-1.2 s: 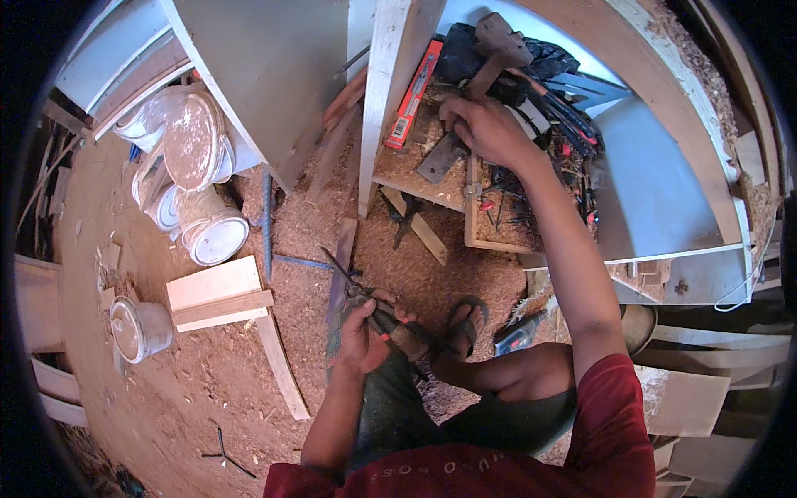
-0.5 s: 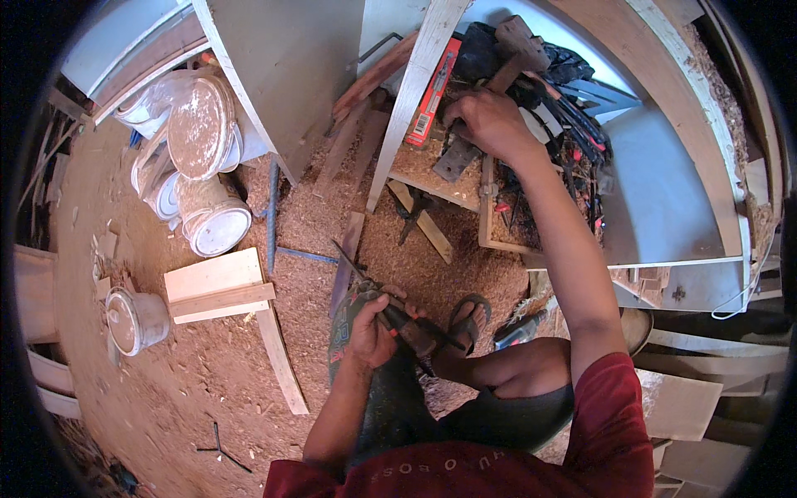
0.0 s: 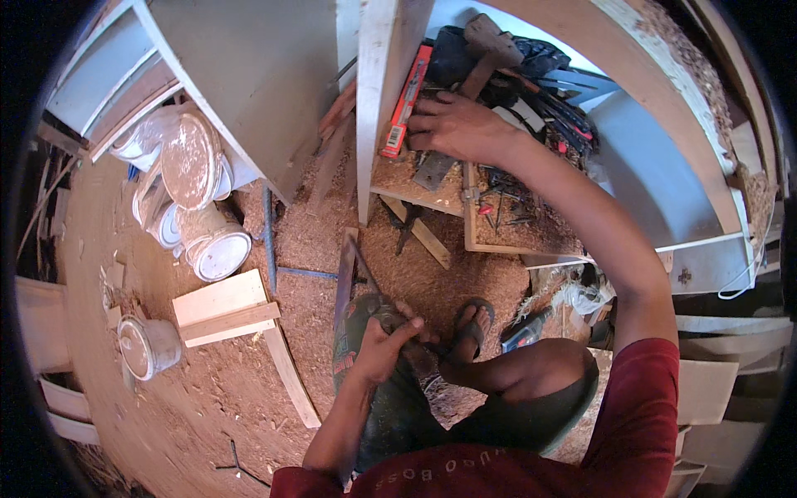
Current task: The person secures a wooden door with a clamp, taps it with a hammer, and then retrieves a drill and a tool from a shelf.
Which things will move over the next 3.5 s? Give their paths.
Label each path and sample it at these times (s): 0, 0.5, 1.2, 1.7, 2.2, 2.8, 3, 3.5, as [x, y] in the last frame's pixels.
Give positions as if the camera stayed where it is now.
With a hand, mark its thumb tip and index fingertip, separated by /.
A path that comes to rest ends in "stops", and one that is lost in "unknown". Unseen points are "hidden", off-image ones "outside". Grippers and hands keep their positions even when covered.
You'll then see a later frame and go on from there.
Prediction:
blue corded electric drill: [524, 331] [524, 331] [520, 336] [547, 352] outside hidden hidden hidden
long dark hand tools with red-marked handle: [396, 326] [579, 207] [570, 198] [570, 198] hidden hidden hidden hidden
left hand: [418, 320]/[412, 317] [464, 126]/[442, 98] [413, 83]/[400, 67] [453, 402]/[462, 335] outside unknown
right hand: [434, 143]/[417, 141] [611, 246]/[615, 229] [497, 367]/[519, 353] [501, 367]/[520, 362] outside unknown

